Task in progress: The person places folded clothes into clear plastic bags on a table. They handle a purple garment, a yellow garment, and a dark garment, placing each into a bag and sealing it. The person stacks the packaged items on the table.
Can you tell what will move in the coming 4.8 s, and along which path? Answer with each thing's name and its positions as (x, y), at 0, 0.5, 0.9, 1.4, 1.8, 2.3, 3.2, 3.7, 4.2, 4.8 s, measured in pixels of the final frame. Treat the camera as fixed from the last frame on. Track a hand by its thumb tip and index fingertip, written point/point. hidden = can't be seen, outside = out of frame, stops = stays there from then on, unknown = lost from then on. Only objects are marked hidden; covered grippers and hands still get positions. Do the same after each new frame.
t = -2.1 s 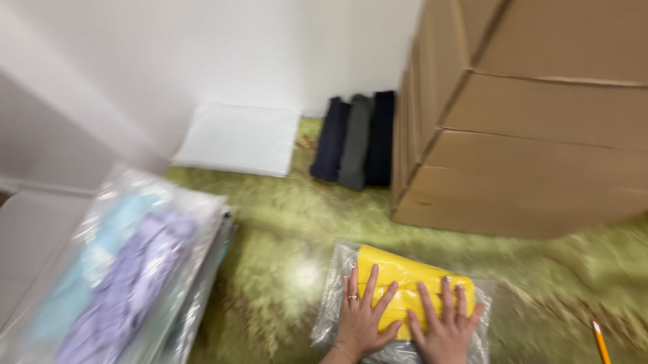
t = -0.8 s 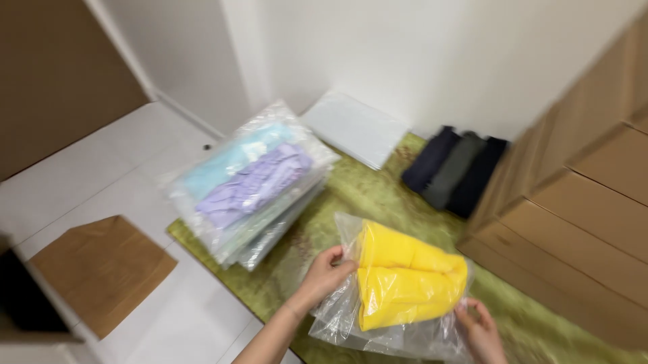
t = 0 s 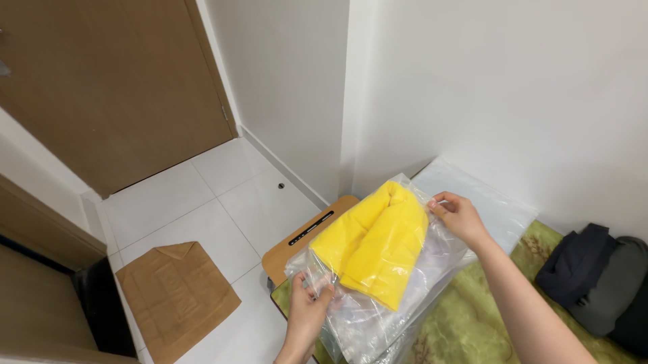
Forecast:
yellow garment in clear plastic bag: (375, 258) (391, 261) (383, 258) (384, 260) (379, 262) (379, 262) (379, 262) (379, 262) (388, 263) (393, 265)
clear plastic zip bag: (486, 202) (486, 202) (486, 202) (486, 202) (486, 202) (486, 202) (515, 321) outside stops
left hand: (331, 285)/(310, 271) (344, 263)/(300, 233) (411, 283)/(373, 232) (406, 284)/(370, 233) outside/(511, 346) outside/(452, 329) outside/(456, 333) outside outside (382, 363)/outside
right hand: (429, 202)/(430, 207) (448, 209)/(448, 214) (398, 204)/(406, 184) (431, 204)/(439, 179) (527, 270)/(523, 263) (507, 264)/(508, 254) outside outside (498, 241)/(498, 253) (499, 240)/(501, 248)

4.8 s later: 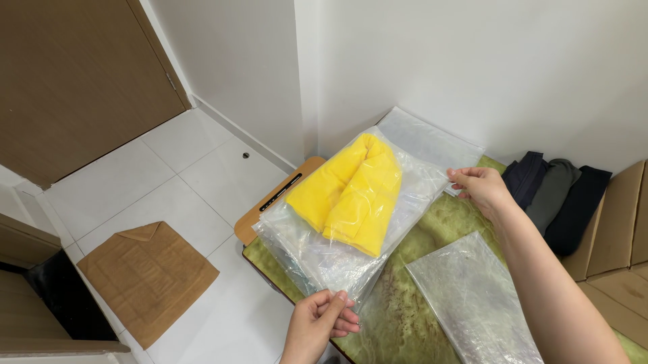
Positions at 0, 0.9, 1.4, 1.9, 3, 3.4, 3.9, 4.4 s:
clear plastic zip bag: (474, 301) (474, 301) (474, 301) (492, 321) (481, 354) outside outside outside
right hand: (448, 169)/(450, 177) (475, 197)/(478, 194) outside outside outside outside outside outside

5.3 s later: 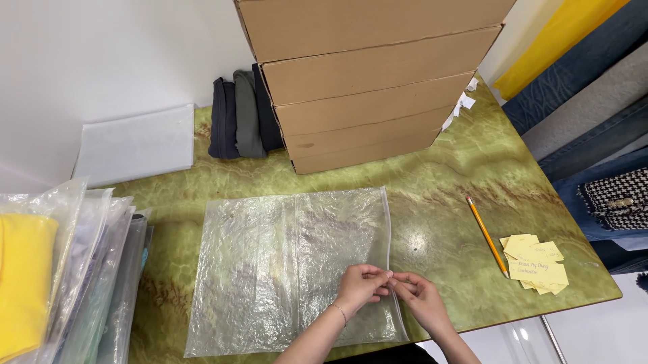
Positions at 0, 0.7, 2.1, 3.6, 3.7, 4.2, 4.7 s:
clear plastic zip bag: (294, 271) (310, 271) (276, 257) (276, 257) (276, 268) (278, 267) (284, 270)
folded dark navy garment: (223, 118) (223, 118) (218, 119) (437, 259) (449, 260) (429, 273) (400, 272)
left hand: (392, 272)/(389, 276) (368, 274)/(367, 275) (211, 288)/(214, 277) (401, 261)/(388, 267) (397, 259)/(370, 255) (375, 258)/(370, 256) (367, 277)/(364, 274)
right hand: (391, 282)/(387, 277) (415, 281)/(415, 281) (217, 129)/(226, 151) (422, 267)/(414, 262) (438, 264)/(422, 262) (450, 262)/(423, 268) (404, 259)/(395, 265)

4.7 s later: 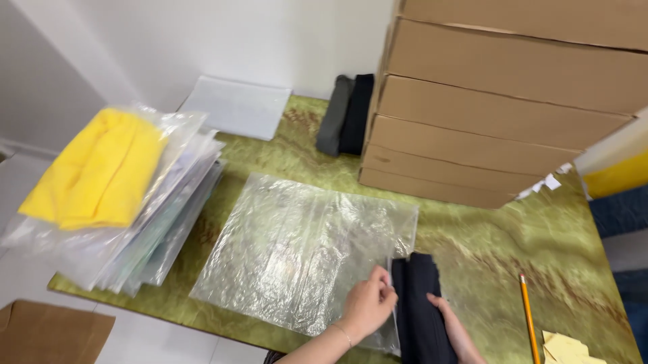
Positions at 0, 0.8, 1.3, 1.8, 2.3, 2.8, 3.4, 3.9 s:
clear plastic zip bag: (309, 258) (323, 255) (317, 251) (312, 247) (298, 267) (301, 265) (300, 276) (298, 272)
folded dark navy garment: (420, 308) (293, 249) (246, 222) (218, 219) (217, 223) (220, 227) (227, 228) (229, 223)
left hand: (391, 295)/(390, 290) (302, 306)/(303, 334) unknown
right hand: (430, 297)/(417, 300) (298, 238)/(298, 242) (244, 212)/(270, 214) (233, 224)/(243, 223) (369, 340)/(367, 347) (361, 326)/(356, 329) (384, 240)/(382, 232) (336, 239)/(306, 229)

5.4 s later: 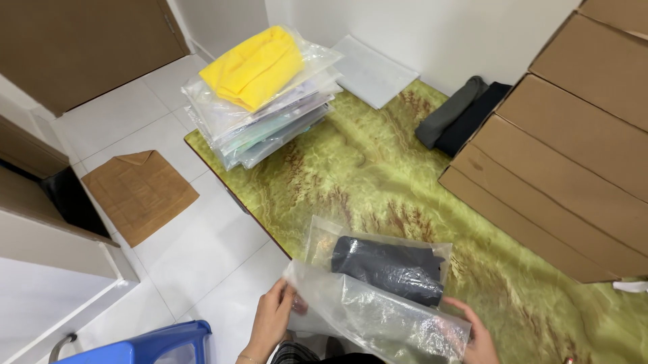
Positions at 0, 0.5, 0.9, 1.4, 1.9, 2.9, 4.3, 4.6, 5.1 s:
clear plastic zip bag: (377, 293) (373, 283) (372, 276) (375, 271) (374, 271) (392, 223) (371, 259) (374, 260) (368, 256)
folded dark navy garment: (388, 270) (385, 271) (386, 274) (383, 266) (384, 261) (395, 234) (385, 237) (390, 247) (389, 248)
left hand: (295, 281)/(301, 299) (309, 249)/(303, 256) (375, 280)/(377, 250) (371, 280)/(378, 248) (375, 280)/(375, 243) (314, 190)/(315, 190) (365, 276)/(366, 240) (328, 252)/(302, 233) (330, 247)/(314, 247)
right hand: (441, 332)/(446, 301) (447, 285)/(445, 313) (435, 278)/(459, 270) (374, 273)/(390, 246) (381, 269)/(395, 247) (503, 224)/(502, 223) (387, 259)/(405, 234) (441, 260)/(458, 260) (430, 244)/(446, 252)

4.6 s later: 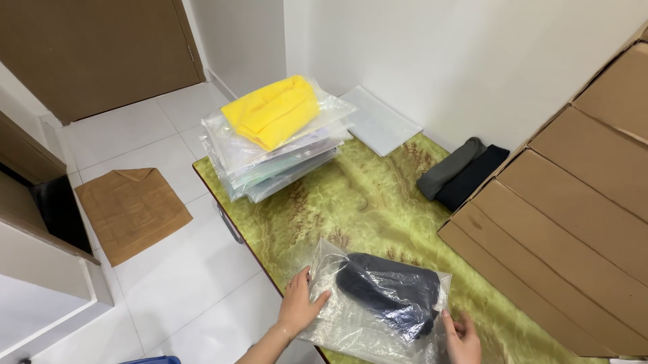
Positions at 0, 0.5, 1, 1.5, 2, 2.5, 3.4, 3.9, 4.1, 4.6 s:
clear plastic zip bag: (377, 303) (369, 298) (316, 179) (294, 127) (259, 100) (264, 122) (240, 101) (248, 108) (254, 106) (258, 102)
folded dark navy garment: (390, 291) (387, 292) (330, 185) (302, 151) (263, 105) (266, 120) (242, 102) (252, 108) stops
left hand: (332, 291)/(307, 268) (333, 286)/(317, 284) (309, 151)/(331, 153) (241, 47)/(282, 78) (246, 66)/(241, 74) (249, 90)/(253, 89) (260, 105)/(252, 83) (268, 117)/(256, 92) (275, 119)/(257, 89) (310, 145)/(313, 119)
right hand: (443, 310)/(458, 311) (432, 292)/(446, 301) (416, 253)/(437, 226) (346, 160)/(343, 158) (302, 95)/(301, 101) (294, 110)/(293, 113) (260, 67)/(284, 57) (268, 81)/(285, 78) (275, 75)/(291, 63) (367, 99)/(368, 99)

